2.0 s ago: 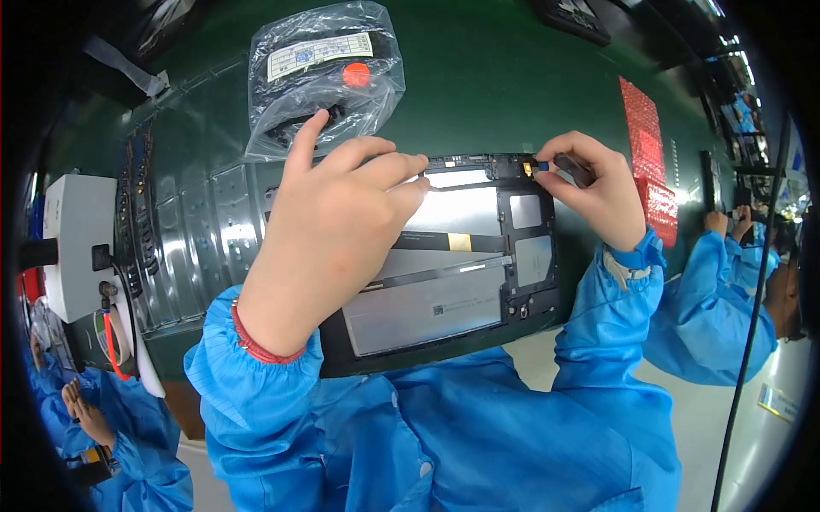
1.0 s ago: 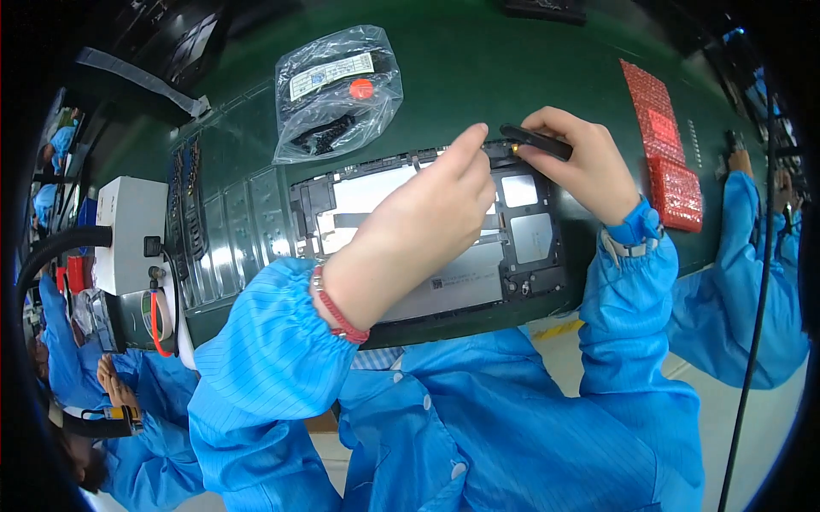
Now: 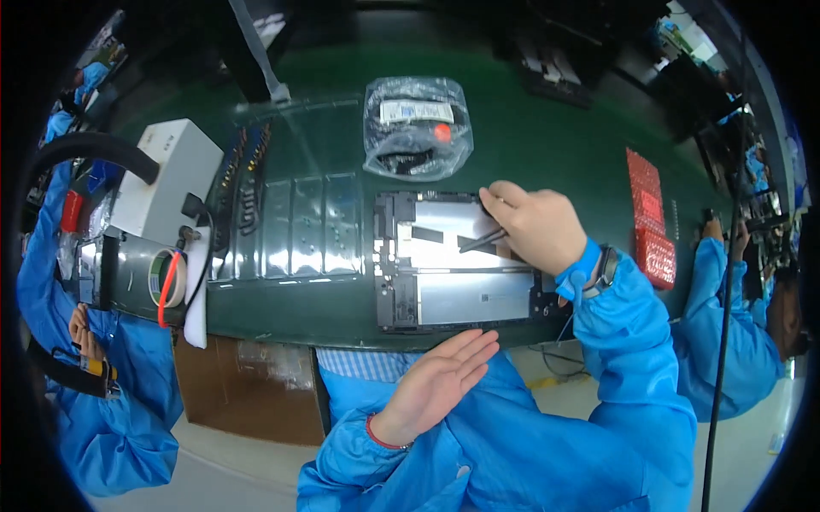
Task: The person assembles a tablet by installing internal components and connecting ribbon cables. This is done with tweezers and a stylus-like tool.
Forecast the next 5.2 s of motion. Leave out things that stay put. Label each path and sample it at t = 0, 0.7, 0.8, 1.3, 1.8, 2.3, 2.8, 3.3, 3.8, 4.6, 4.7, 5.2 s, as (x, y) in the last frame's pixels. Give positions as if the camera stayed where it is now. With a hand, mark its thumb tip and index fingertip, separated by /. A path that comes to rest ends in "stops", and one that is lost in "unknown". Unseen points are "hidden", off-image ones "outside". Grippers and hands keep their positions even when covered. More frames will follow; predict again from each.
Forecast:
open tablet assembly: (469, 260) (465, 261) (474, 244) (592, 300) (568, 317) (561, 328) (652, 277) (475, 252) (481, 264) (622, 70) (618, 69) (568, 64)
black foam pad: hidden (421, 324) (421, 324) (421, 324) (421, 324) (421, 324) (421, 324) (421, 324) (518, 215) (610, 96) (607, 94) (554, 93)
black tweezers: (483, 239) (473, 223) (501, 216) hidden hidden hidden hidden (497, 224) (592, 262) (623, 141) (623, 138) (627, 103)
left hand: (461, 363)/(482, 327) (507, 299)/(508, 277) (519, 305)/(515, 281) (531, 369)/(598, 342) (559, 374)/(591, 354) (547, 381)/(586, 375) (572, 315)/(620, 248) (516, 305)/(521, 287) (380, 336)/(366, 298) (489, 194)/(502, 183) (492, 204)/(504, 194) (489, 237)/(504, 228)
right hand: (508, 226)/(488, 194) (499, 235)/(484, 204) (516, 224)/(504, 185) (446, 207)/(446, 136) (488, 220)/(486, 149) (501, 231)/(497, 155) (590, 189)/(592, 119) (517, 228)/(493, 191) (586, 264)/(594, 219) (669, 110)/(671, 123) (665, 104)/(669, 120) (608, 94)/(610, 109)

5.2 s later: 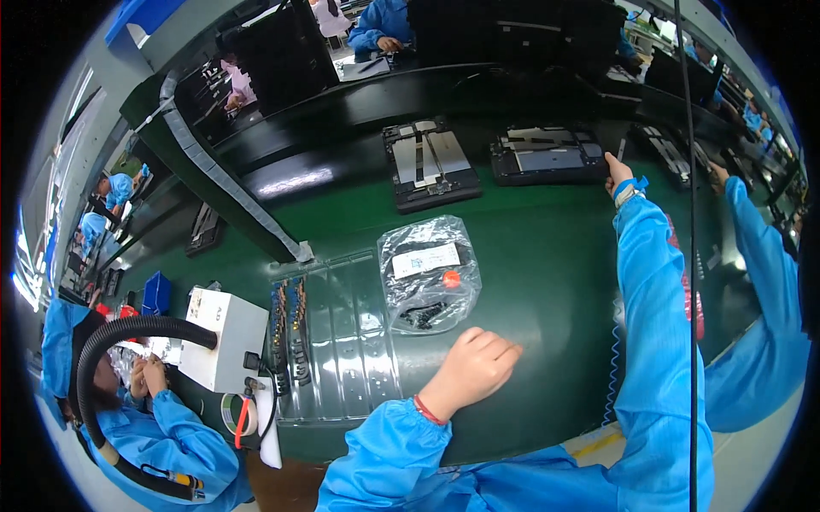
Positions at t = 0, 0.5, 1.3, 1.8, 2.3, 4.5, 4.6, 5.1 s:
open tablet assembly: (548, 154) (437, 161) stops
black tweezers: (621, 150) (589, 140) (525, 270) (503, 301) hidden (506, 296) (505, 296) (507, 290)
right hand: (602, 148)/(607, 163) (570, 148)/(573, 142) (489, 290)/(487, 281) (478, 311)/(473, 305) (482, 308)/(476, 303) (480, 312)/(475, 304) (479, 311)/(474, 304) (485, 310)/(483, 290)

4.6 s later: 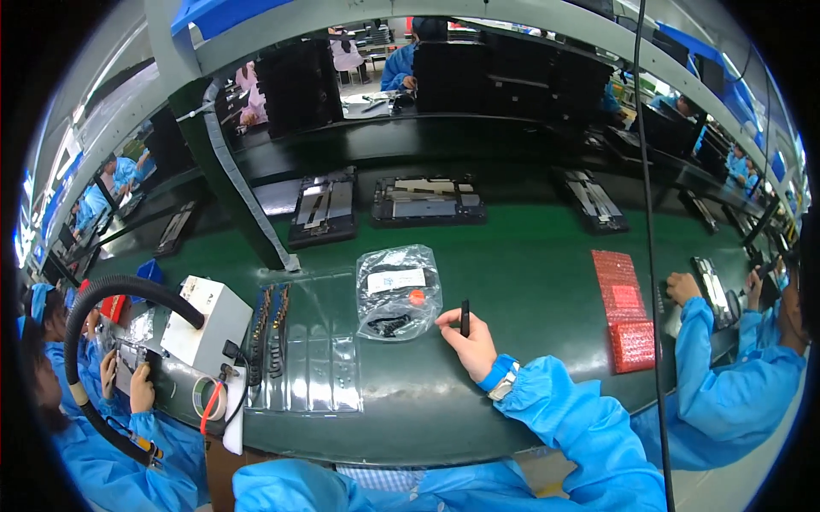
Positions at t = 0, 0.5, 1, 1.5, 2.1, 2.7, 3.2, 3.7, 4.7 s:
black tweezers: (465, 319) (467, 313) (457, 334) (448, 361) (465, 336) hidden hidden hidden (564, 375)
open tablet assembly: (592, 200) (592, 200) (592, 200) (592, 200) (592, 200) (567, 194) (559, 192) (544, 303) (477, 374)
right hand: (440, 330)/(437, 323) (446, 329)/(445, 311) (454, 351)/(447, 336) (457, 373)/(450, 359) (470, 345)/(456, 339) (580, 214)/(577, 220) (555, 199)/(557, 213) (552, 359)/(549, 370) (556, 381)/(564, 357)

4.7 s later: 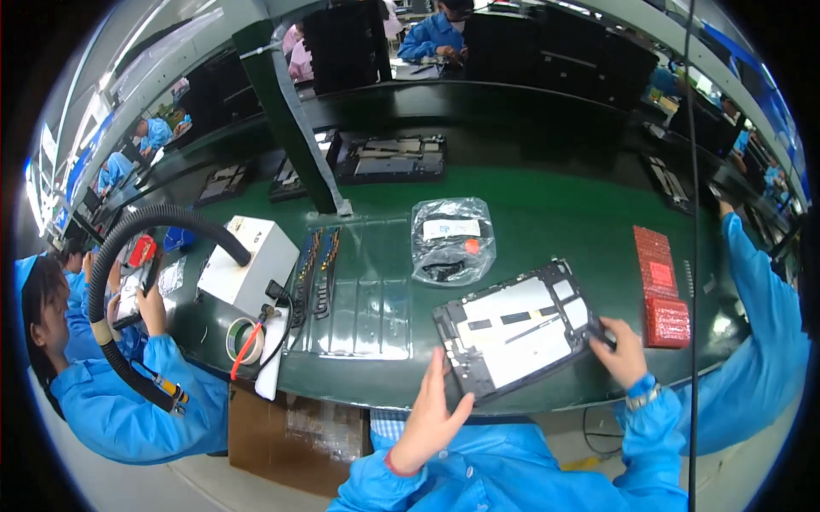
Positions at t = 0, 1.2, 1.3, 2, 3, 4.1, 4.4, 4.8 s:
black tweezers: (602, 337) (506, 249) (491, 265) (493, 265) (511, 259) (237, 402) (409, 434) (552, 271)
open tablet assembly: (516, 330) (495, 332) stops
small black plastic strip: hidden hidden hidden (449, 268) hidden hidden hidden (503, 282)
left hand: (471, 394)/(440, 349) (414, 255)/(423, 256) (417, 263)/(427, 261) (424, 269)/(432, 260) (431, 268)/(436, 259) (215, 427)/(214, 413) (254, 398)/(258, 373) (497, 293)/(497, 279)
right hand: (595, 341)/(603, 319) (479, 263)/(472, 255) (465, 272)/(458, 256) (473, 273)/(471, 261) (490, 268)/(486, 258) (213, 411)/(212, 409) (383, 448)/(371, 435) (530, 277)/(527, 271)

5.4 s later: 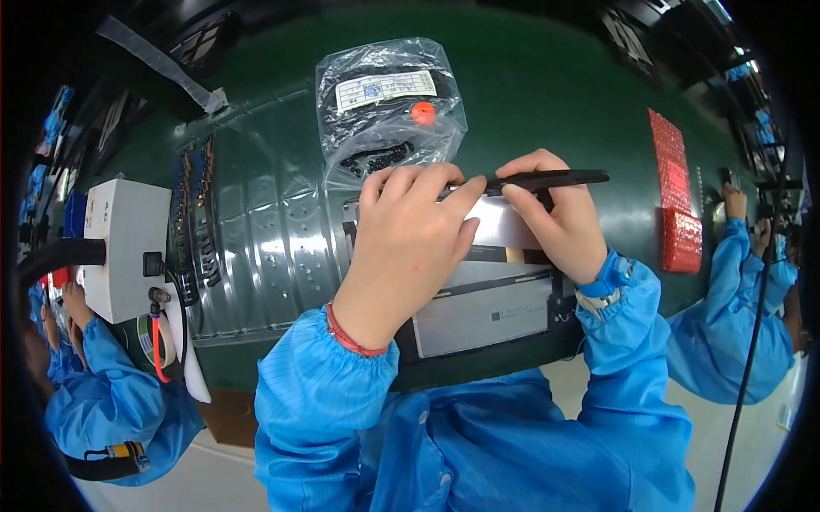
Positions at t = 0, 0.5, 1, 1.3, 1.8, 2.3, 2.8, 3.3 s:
black tweezers: (548, 179) (552, 187) (614, 182) (594, 179) (581, 178) (643, 234) (528, 294) (515, 384)
thin black ribbon cable: hidden hidden hidden hidden hidden (146, 212) (445, 323) (459, 318)
left hand: (464, 219)/(478, 183) (464, 218)/(468, 166) (356, 228)/(353, 194) (184, 185)/(185, 175) (202, 191)/(196, 184) (142, 217)/(129, 202) (444, 406)/(463, 404) (426, 359)/(436, 356)
right hand: (511, 190)/(506, 176) (515, 195)/(509, 178) (565, 186)/(552, 179) (555, 172)/(549, 154) (547, 171)/(539, 156) (599, 196)/(574, 196) (452, 336)/(424, 314) (456, 364)/(448, 340)

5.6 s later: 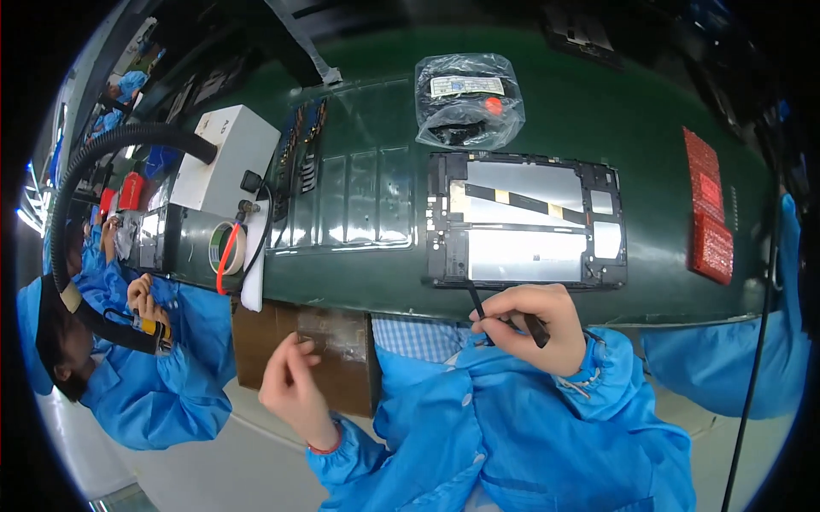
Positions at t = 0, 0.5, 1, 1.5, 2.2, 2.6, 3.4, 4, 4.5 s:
black tweezers: (536, 329) (535, 328) (535, 342) (518, 364) (644, 346) (706, 261) (550, 206) (653, 179) (661, 196)
thin black ribbon cable: (478, 307) (475, 310) (454, 289) (453, 287) (531, 309) (535, 239) (532, 161) (573, 158) (577, 166)
left hand: (297, 347)/(294, 333) (447, 300)/(456, 273) (451, 296)/(434, 278) (438, 289)/(434, 277) (347, 156)/(344, 155) (383, 90)/(390, 78) (501, 153)/(528, 117) (506, 171)/(545, 139) (497, 179)/(536, 166)
right hand: (490, 320)/(479, 311) (473, 339)/(469, 302) (459, 311)/(463, 290) (458, 318)/(460, 290) (568, 304)/(576, 290) (673, 206)/(676, 193) (556, 182)/(546, 161) (612, 175)/(612, 152) (633, 177)/(626, 161)

